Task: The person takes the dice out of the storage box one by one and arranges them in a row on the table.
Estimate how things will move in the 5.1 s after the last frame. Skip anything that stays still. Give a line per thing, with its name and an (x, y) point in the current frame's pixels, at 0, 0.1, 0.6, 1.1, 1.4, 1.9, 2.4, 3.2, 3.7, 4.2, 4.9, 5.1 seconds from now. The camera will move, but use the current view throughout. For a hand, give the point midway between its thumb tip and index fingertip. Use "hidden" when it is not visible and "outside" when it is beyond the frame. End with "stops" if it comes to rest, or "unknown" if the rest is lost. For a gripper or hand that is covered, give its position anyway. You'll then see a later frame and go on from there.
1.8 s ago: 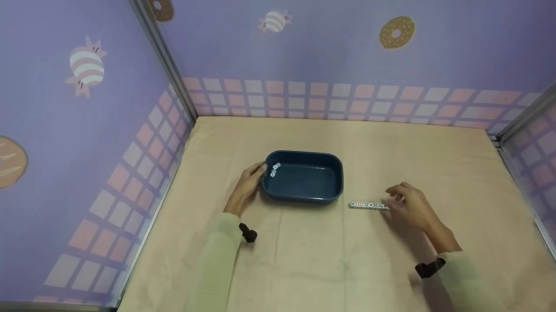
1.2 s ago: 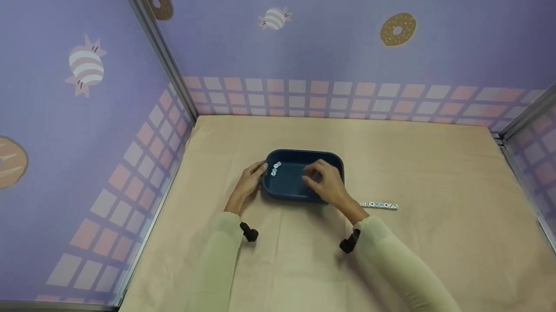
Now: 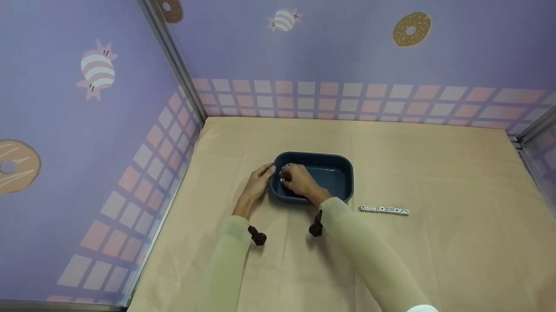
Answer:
small white die: (282, 179) (283, 179) (318, 176) (388, 189) (410, 204) (411, 212) stops
small white die: (282, 173) (282, 173) (282, 173) (282, 173) (282, 173) (282, 173) (282, 173) (282, 173) (282, 173) (282, 173) (286, 183) (293, 185)
right hand: (279, 176) (280, 176) (315, 173) (382, 187) (405, 203) (407, 210) (404, 211) (386, 196) (320, 170) (285, 171) (282, 179) (289, 181)

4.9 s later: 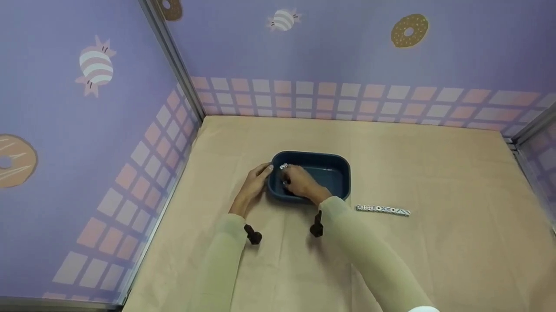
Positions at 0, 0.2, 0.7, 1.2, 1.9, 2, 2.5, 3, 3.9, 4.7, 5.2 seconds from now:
small white die: (284, 182) (291, 184) (357, 181) (413, 203) (411, 213) stops
small white die: (285, 165) (285, 165) (285, 165) (285, 165) (285, 165) (285, 165) (285, 165) (285, 165) (285, 165) (289, 179) (314, 176)
right hand: (280, 178) (287, 180) (352, 179) (408, 202) (405, 211) (405, 211) (406, 207) (348, 179) (283, 164) (284, 175) (309, 174)

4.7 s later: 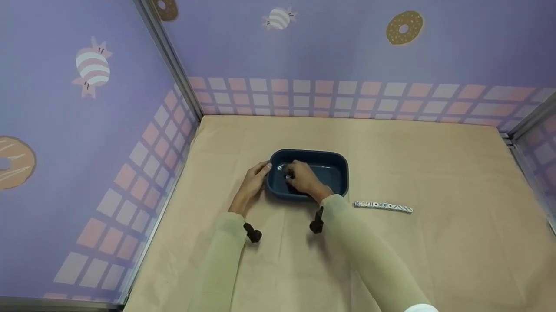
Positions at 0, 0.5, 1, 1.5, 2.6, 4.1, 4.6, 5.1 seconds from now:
small white die: (288, 177) (312, 174) (385, 184) (420, 209) (412, 210) stops
right hand: (283, 173) (307, 172) (379, 183) (415, 208) (407, 208) (292, 167) (276, 164) (278, 172)

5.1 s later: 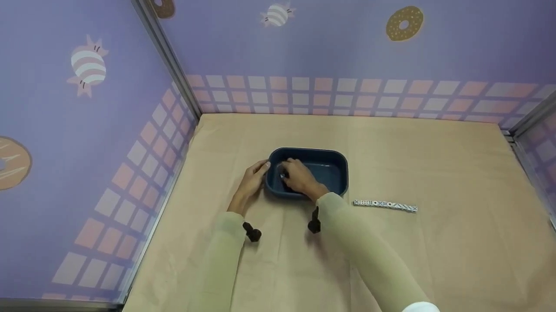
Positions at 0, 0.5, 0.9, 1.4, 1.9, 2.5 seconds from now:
small white die: (282, 175) (306, 175) (368, 176) (417, 201) (419, 208) (418, 207)
right hand: (277, 170) (302, 171) (363, 174) (413, 198) (414, 206) (412, 206)

